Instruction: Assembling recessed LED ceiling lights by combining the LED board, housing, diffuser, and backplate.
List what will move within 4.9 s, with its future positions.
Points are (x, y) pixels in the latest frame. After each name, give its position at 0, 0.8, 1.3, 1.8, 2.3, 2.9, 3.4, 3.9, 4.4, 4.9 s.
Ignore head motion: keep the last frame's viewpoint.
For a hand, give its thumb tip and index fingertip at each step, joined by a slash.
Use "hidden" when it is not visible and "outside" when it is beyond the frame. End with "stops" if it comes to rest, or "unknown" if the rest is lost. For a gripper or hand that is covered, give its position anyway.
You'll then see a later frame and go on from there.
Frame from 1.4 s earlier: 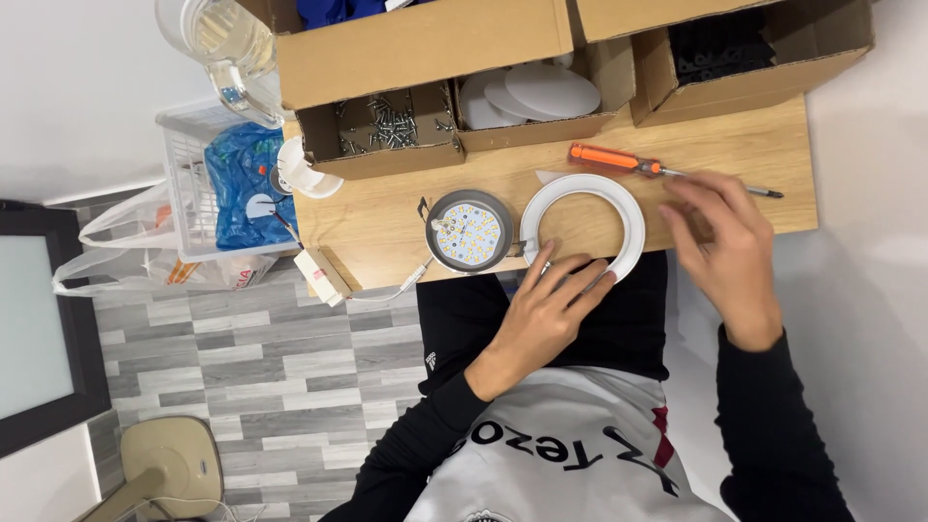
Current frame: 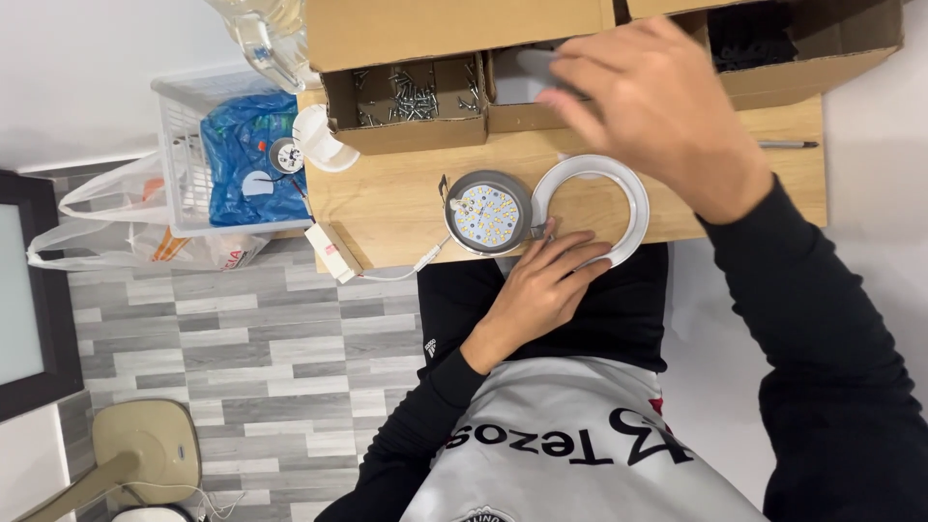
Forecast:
gray LED housing with wired driver: (487, 213) (487, 213) (487, 213) (487, 213) (491, 209) (481, 287) (486, 465) (636, 360) (732, 263) (609, 220)
white trim ring: (589, 212) (591, 207) (591, 207) (591, 207) (591, 207) (591, 207) (591, 207) (591, 207) (595, 209) (556, 213)
frosted diffuser disc: (544, 65) (611, 201) (594, 206) (589, 206) (592, 207) (592, 207) (592, 207) (592, 207) (596, 209) (550, 211)
left hand: (591, 272)/(606, 264) (574, 298)/(584, 285) (564, 286)/(569, 272) (564, 287)/(568, 275) (530, 254)/(486, 192) (512, 341)/(455, 260) outside/(471, 427) (625, 423)/(647, 331) (586, 269)/(569, 236) (539, 259)/(525, 209)
right hand: (540, 97)/(555, 71) (647, 209)/(658, 186) (627, 215)/(634, 187) (622, 213)/(631, 183) (633, 205)/(641, 187) (650, 204)/(658, 180) (614, 395)/(597, 323) (645, 319)/(626, 294) (725, 264)/(706, 232) (630, 218)/(640, 200)

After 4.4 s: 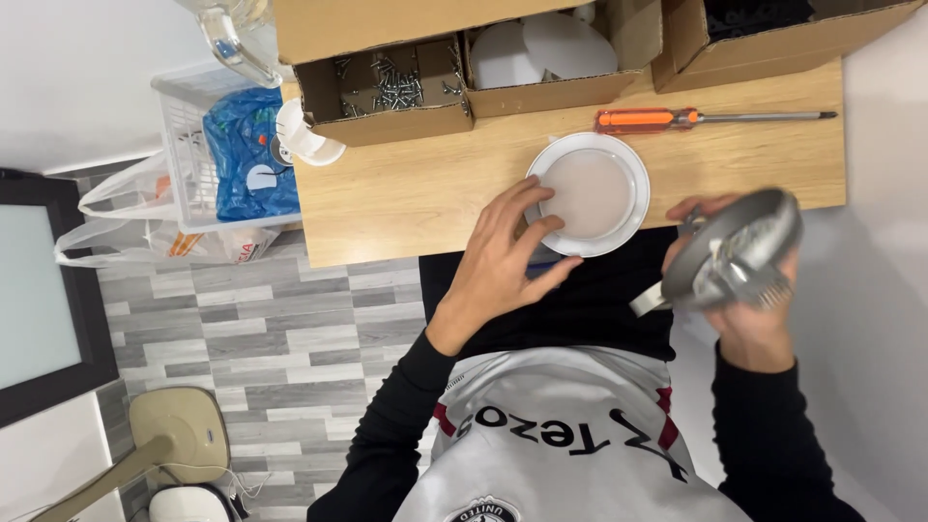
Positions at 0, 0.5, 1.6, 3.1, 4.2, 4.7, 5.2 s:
gray LED housing with wired driver: (732, 249) (603, 206) (549, 201) (549, 201) (556, 203) (541, 292) (534, 306)
white trim ring: (587, 194) (542, 201) (549, 201) (550, 202) (558, 202) (571, 292) (563, 303)
frosted diffuser disc: (587, 194) (535, 200) hidden hidden hidden hidden hidden
left hand: (577, 258)/(558, 224) (523, 250)/(507, 198) (530, 219)/(520, 168) (531, 220)/(527, 181) (583, 238)/(590, 175) (572, 332)/(573, 247) (553, 338)/(545, 253)
right hand: (724, 251)/(706, 216) (624, 203)/(635, 184) (562, 209)/(569, 160) (565, 213)/(570, 181) (591, 225)/(612, 174) (623, 350)/(587, 221) (545, 385)/(572, 233)

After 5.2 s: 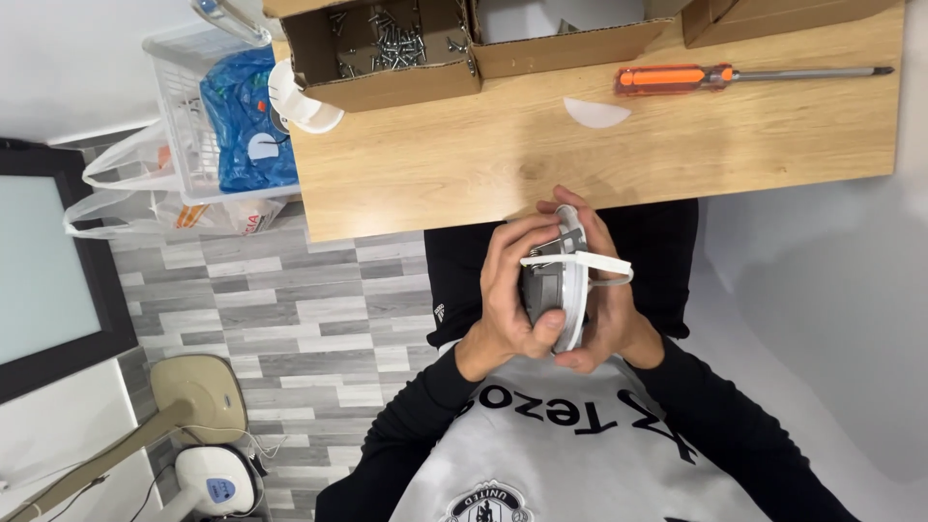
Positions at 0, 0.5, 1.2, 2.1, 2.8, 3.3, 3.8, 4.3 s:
gray LED housing with wired driver: (544, 283) (536, 281) (463, 293) (127, 196) (202, 79) (237, 98) hidden hidden
white trim ring: (574, 280) (567, 280) (493, 289) (110, 199) (193, 74) (232, 96) (213, 90) (213, 90)
frosted diffuser disc: hidden hidden hidden (110, 199) (193, 74) (232, 96) (213, 90) (213, 90)
left hand: (563, 318)/(556, 227) (553, 321)/(548, 229) (485, 353)/(446, 227) (84, 220)/(83, 183) (160, 84)/(202, 84) (220, 114)/(242, 123) (56, 20)/(36, 9) outside
right hand: (554, 365)/(586, 205) (559, 358)/(574, 204) (551, 335)/(516, 209) (520, 190)/(519, 155) (518, 170)/(524, 157) (510, 169)/(519, 161) (498, 172)/(501, 154) (516, 179)/(521, 159)

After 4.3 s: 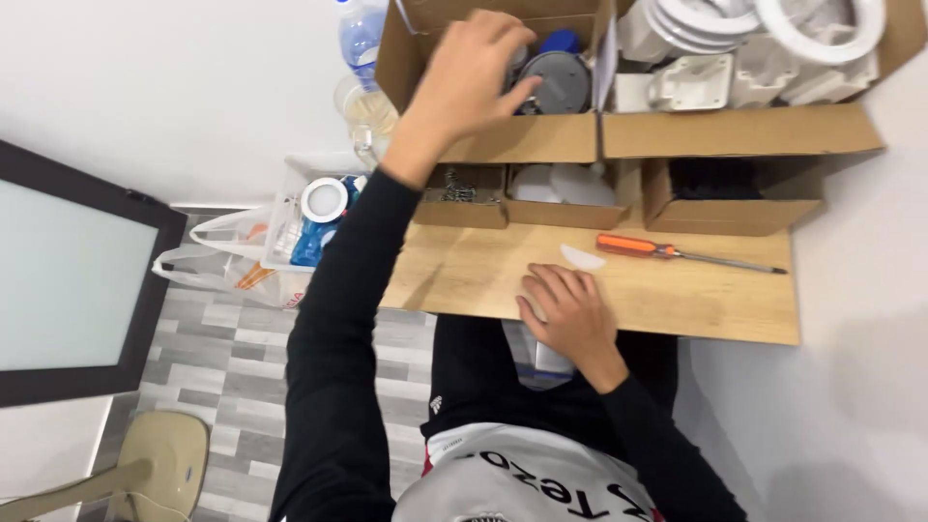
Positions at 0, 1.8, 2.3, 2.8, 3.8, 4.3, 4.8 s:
gray LED housing with short connector: (554, 83) (417, 269) (447, 283) (451, 275) stops
white trim ring: (819, 15) hidden hidden (816, 175) (560, 289) stops
frosted diffuser disc: (581, 184) (581, 184) (581, 184) (581, 184) (581, 184) (581, 184) (596, 203)
left hand: (533, 76)/(525, 37) (423, 307)/(422, 303) (444, 307)/(452, 315) (456, 304)/(459, 301) (559, 336)/(563, 320) stops
right hand: (519, 293)/(524, 280) (693, 122)/(697, 112) unknown

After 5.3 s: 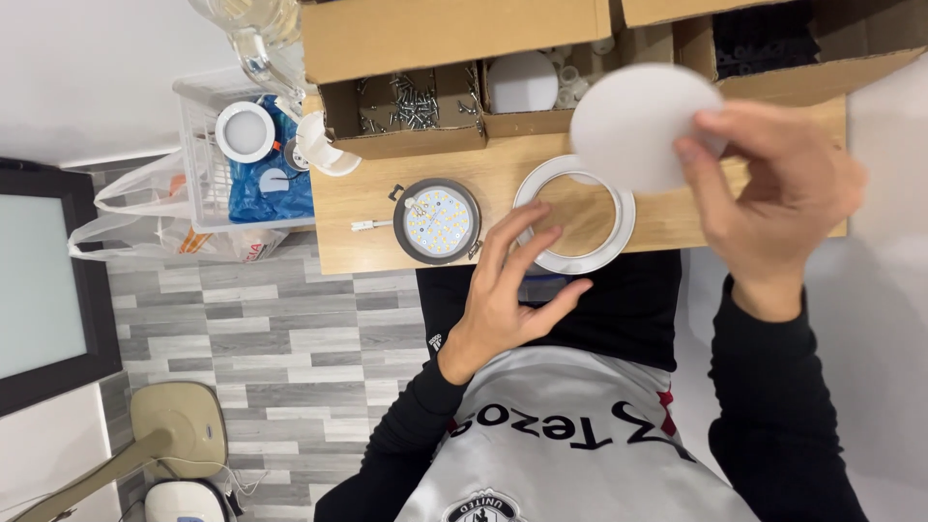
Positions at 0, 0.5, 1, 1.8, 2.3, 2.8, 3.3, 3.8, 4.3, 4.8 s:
gray LED housing with short connector: (436, 220) (436, 220) (436, 220) (436, 220) (443, 220) (478, 259) (574, 271) (602, 221) (589, 214) (580, 210)
frosted diffuser disc: (647, 128) (591, 203) (588, 207) (573, 202) (573, 202) (573, 202) (573, 202) (573, 202) hidden hidden
left hand: (587, 280)/(558, 229) (616, 249)/(584, 178) (599, 257)/(572, 189) (610, 275)/(586, 222) (487, 265)/(406, 177) (501, 316)/(463, 215) (523, 303)/(579, 227) (550, 250)/(546, 203) (565, 248)/(550, 186) (559, 242)/(547, 182)
right hand: (684, 131)/(702, 119) (614, 204)/(624, 186) (696, 179)/(652, 170) (702, 179)/(655, 174) (687, 179)/(654, 176) (671, 188)/(651, 184) (590, 301)/(629, 239) (635, 251)/(656, 192) (616, 225)/(628, 179) (605, 216)/(613, 177)

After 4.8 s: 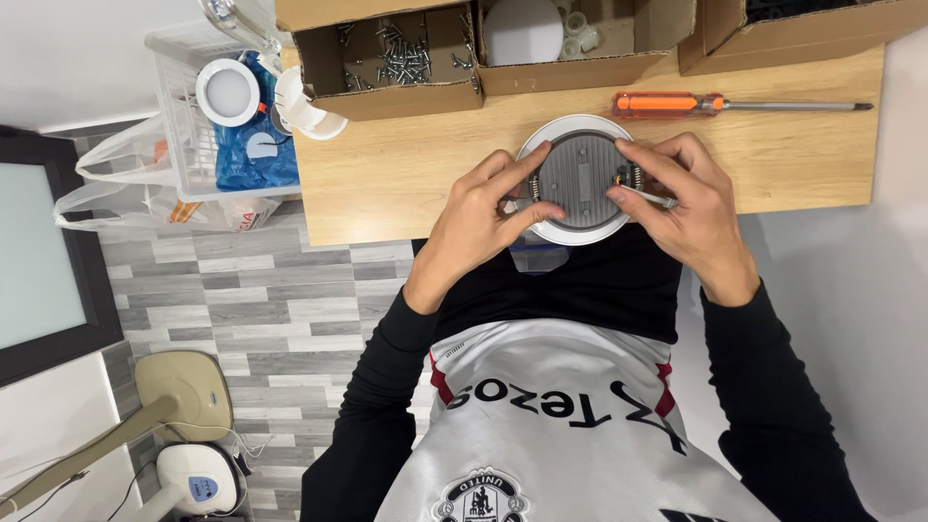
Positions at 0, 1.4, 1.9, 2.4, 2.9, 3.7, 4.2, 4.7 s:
gray LED housing with short connector: (583, 180) (579, 181) (591, 178) (592, 180) (597, 182) (586, 265) (579, 263) (575, 244)
white trim ring: (580, 180) (584, 173) (602, 171) (611, 173) (624, 176) (641, 265) (619, 262) (606, 246)
left hand: (560, 215)/(547, 149) (557, 212)/(546, 151) (601, 239)/(622, 142) (609, 218)/(623, 141) (619, 226)/(630, 157) (589, 320)/(602, 210) (571, 300)/(584, 205) (574, 283)/(572, 190)
right hand: (610, 186)/(619, 143) (603, 193)/(614, 151) (602, 192)/(618, 157) (602, 192)/(623, 156) (680, 194)/(662, 143) (579, 359)/(644, 190) (594, 351)/(623, 192) (595, 306)/(613, 156)

